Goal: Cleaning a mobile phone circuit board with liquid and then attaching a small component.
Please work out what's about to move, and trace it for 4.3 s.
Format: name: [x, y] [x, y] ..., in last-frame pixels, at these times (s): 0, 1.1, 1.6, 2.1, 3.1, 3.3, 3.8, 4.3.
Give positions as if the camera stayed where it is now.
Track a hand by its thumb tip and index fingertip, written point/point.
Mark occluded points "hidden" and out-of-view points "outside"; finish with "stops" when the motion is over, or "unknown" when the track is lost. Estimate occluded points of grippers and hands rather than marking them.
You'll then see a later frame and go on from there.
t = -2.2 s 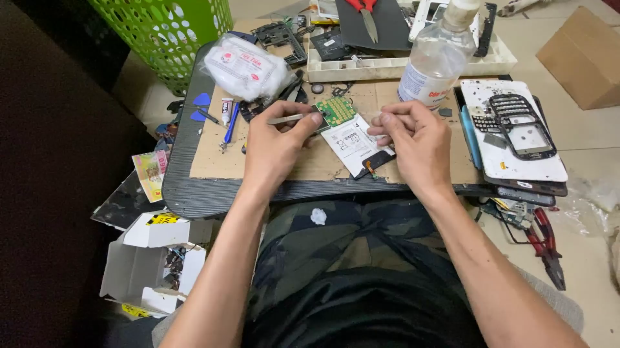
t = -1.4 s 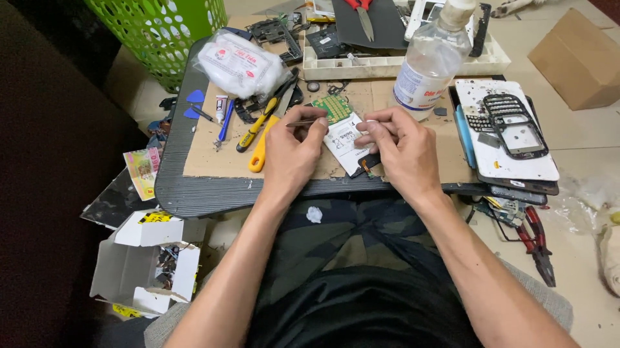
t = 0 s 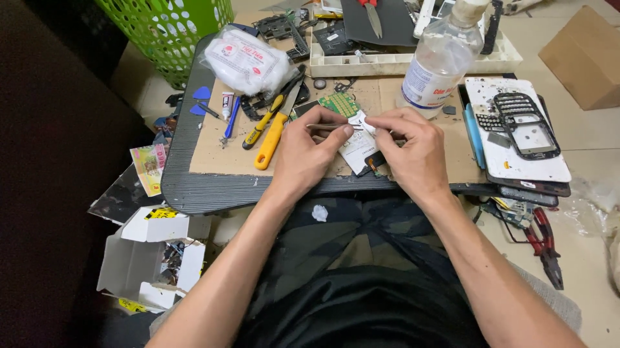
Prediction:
metal tweezers with cotton tip: [329, 127] [332, 127] [333, 128] [332, 128] [294, 113] [292, 110] [298, 102] [303, 103]
clear plastic alcohol bottle: [442, 60] [442, 60] [442, 60] [442, 60] [421, 50] [409, 65] [396, 88] [394, 90]
left hand: [347, 133]/[346, 123] [348, 132]/[347, 123] [352, 132]/[349, 124] [352, 134]/[347, 125] [312, 114]/[310, 114] [311, 111]/[308, 110] [319, 102]/[317, 102] [323, 103]/[319, 104]
right hand: [381, 130]/[365, 120] [375, 134]/[364, 123] [370, 137]/[367, 129] [366, 141]/[367, 131] [397, 79]/[441, 20] [397, 89]/[423, 34] [403, 110]/[400, 60] [414, 106]/[401, 60]

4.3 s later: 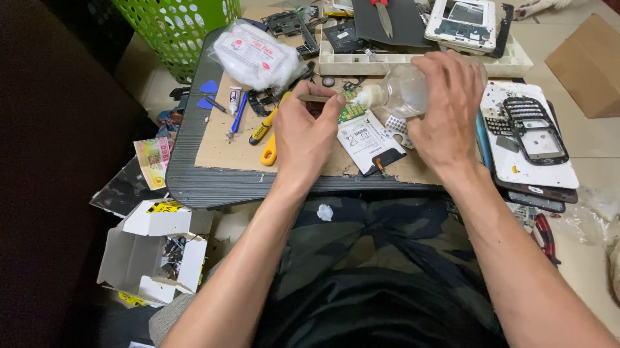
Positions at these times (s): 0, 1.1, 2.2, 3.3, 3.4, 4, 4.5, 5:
metal tweezers with cotton tip: [318, 99] [319, 105] [315, 109] [266, 108] [264, 109] [267, 113] [272, 114] [307, 129]
clear plastic alcohol bottle: [409, 90] [412, 90] [440, 58] [455, 66] stops
green phone circuit board with screen: [349, 107] [349, 107] [349, 107] [312, 113] [313, 113] [319, 120] [335, 126] [350, 142]
white phone battery: [370, 143] [370, 143] [370, 143] [361, 162] [360, 161] hidden hidden hidden
left hand: [338, 99]/[333, 101] [339, 106]/[335, 107] [335, 111]/[331, 111] [284, 103]/[283, 103] [281, 103]/[280, 103] [283, 107]/[282, 108] [287, 107]/[285, 107] [322, 129]/[320, 126]
right hand: [426, 107]/[417, 60] [438, 109]/[416, 62] [410, 85]/[467, 29] [320, 135]/[305, 90] [324, 133]/[305, 93] [301, 134]/[321, 100] [348, 160]/[326, 130] [344, 159]/[356, 121]

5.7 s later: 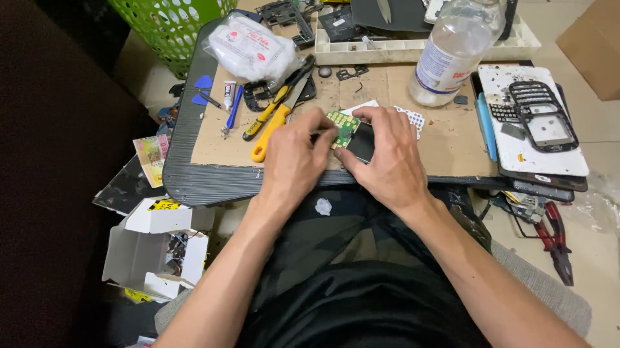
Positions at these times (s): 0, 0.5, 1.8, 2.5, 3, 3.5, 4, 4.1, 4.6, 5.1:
metal tweezers with cotton tip: [321, 130] [313, 121] [324, 117] [339, 126] [332, 120] [339, 124] [341, 130] [333, 124] [319, 123] [310, 118]
left hand: [328, 132]/[328, 128] [330, 128]/[329, 124] [336, 121]/[337, 119] [347, 125]/[348, 122] [345, 122]/[345, 120] [346, 126]/[347, 124] [348, 129]/[349, 126] [346, 126]/[347, 122] [332, 128]/[334, 124] [323, 122]/[322, 119]
right hand: [337, 151]/[354, 112] [337, 152]/[358, 125] [337, 153]/[364, 140] [340, 153]/[365, 140] [341, 154]/[363, 142] [342, 154]/[364, 142] [342, 154]/[366, 144] stops

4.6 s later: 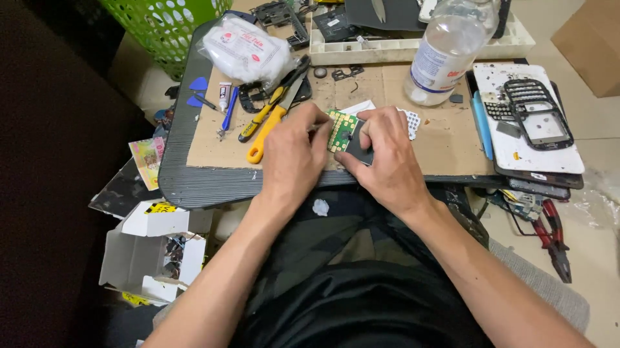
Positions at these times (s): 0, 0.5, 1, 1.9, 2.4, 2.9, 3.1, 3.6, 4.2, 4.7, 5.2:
metal tweezers with cotton tip: [317, 126] [307, 121] [319, 123] [322, 120] [313, 124] [319, 131] [312, 130] [315, 136] [305, 133] [301, 136] [299, 138]
left hand: [330, 130]/[331, 126] [320, 124]/[319, 121] [329, 126]/[330, 124] [335, 125]/[334, 123] [325, 129]/[323, 125] [328, 133]/[326, 129] [325, 133]/[323, 129] [325, 137]/[324, 134] [318, 137]/[318, 133] [316, 139]/[316, 137] [316, 143]/[315, 140]

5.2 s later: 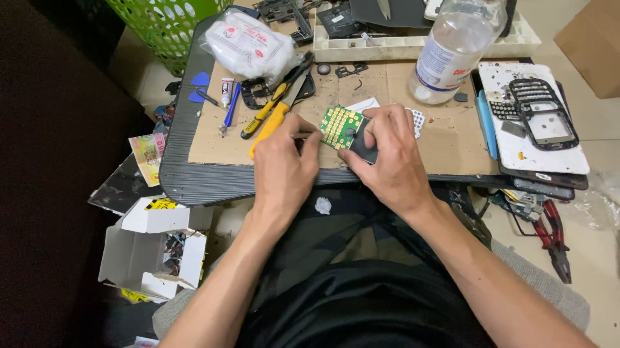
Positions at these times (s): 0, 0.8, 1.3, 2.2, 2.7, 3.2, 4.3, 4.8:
metal tweezers with cotton tip: [303, 134] [322, 150] [324, 150] [328, 144] [326, 136] [318, 137] [302, 126] [296, 122]
left hand: [320, 140]/[320, 137] [328, 150]/[326, 144] [330, 151]/[328, 145] [337, 146]/[336, 142] [336, 139]/[334, 134] [332, 142]/[330, 138] [309, 128]/[309, 124] [309, 125]/[307, 121]

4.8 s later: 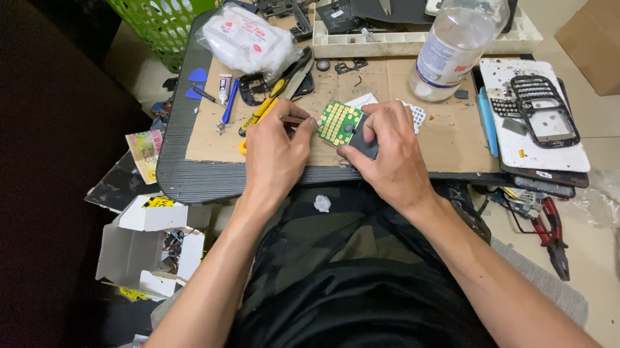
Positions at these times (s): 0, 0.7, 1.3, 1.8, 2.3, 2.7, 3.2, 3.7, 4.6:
metal tweezers with cotton tip: [296, 120] [297, 126] [295, 124] [292, 123] [302, 128] [302, 132] [299, 116] stops
left hand: [309, 122]/[307, 118] [316, 130]/[314, 126] [317, 130]/[314, 126] [310, 128]/[309, 124] [313, 131]/[310, 127] [315, 134]/[314, 130] [314, 122]/[313, 119] [309, 123]/[308, 119] [308, 121]/[307, 117]
right hand: [340, 149]/[368, 142] [332, 145]/[336, 119] [334, 134]/[335, 133] [331, 132]/[337, 120] [335, 133]/[341, 112] stops

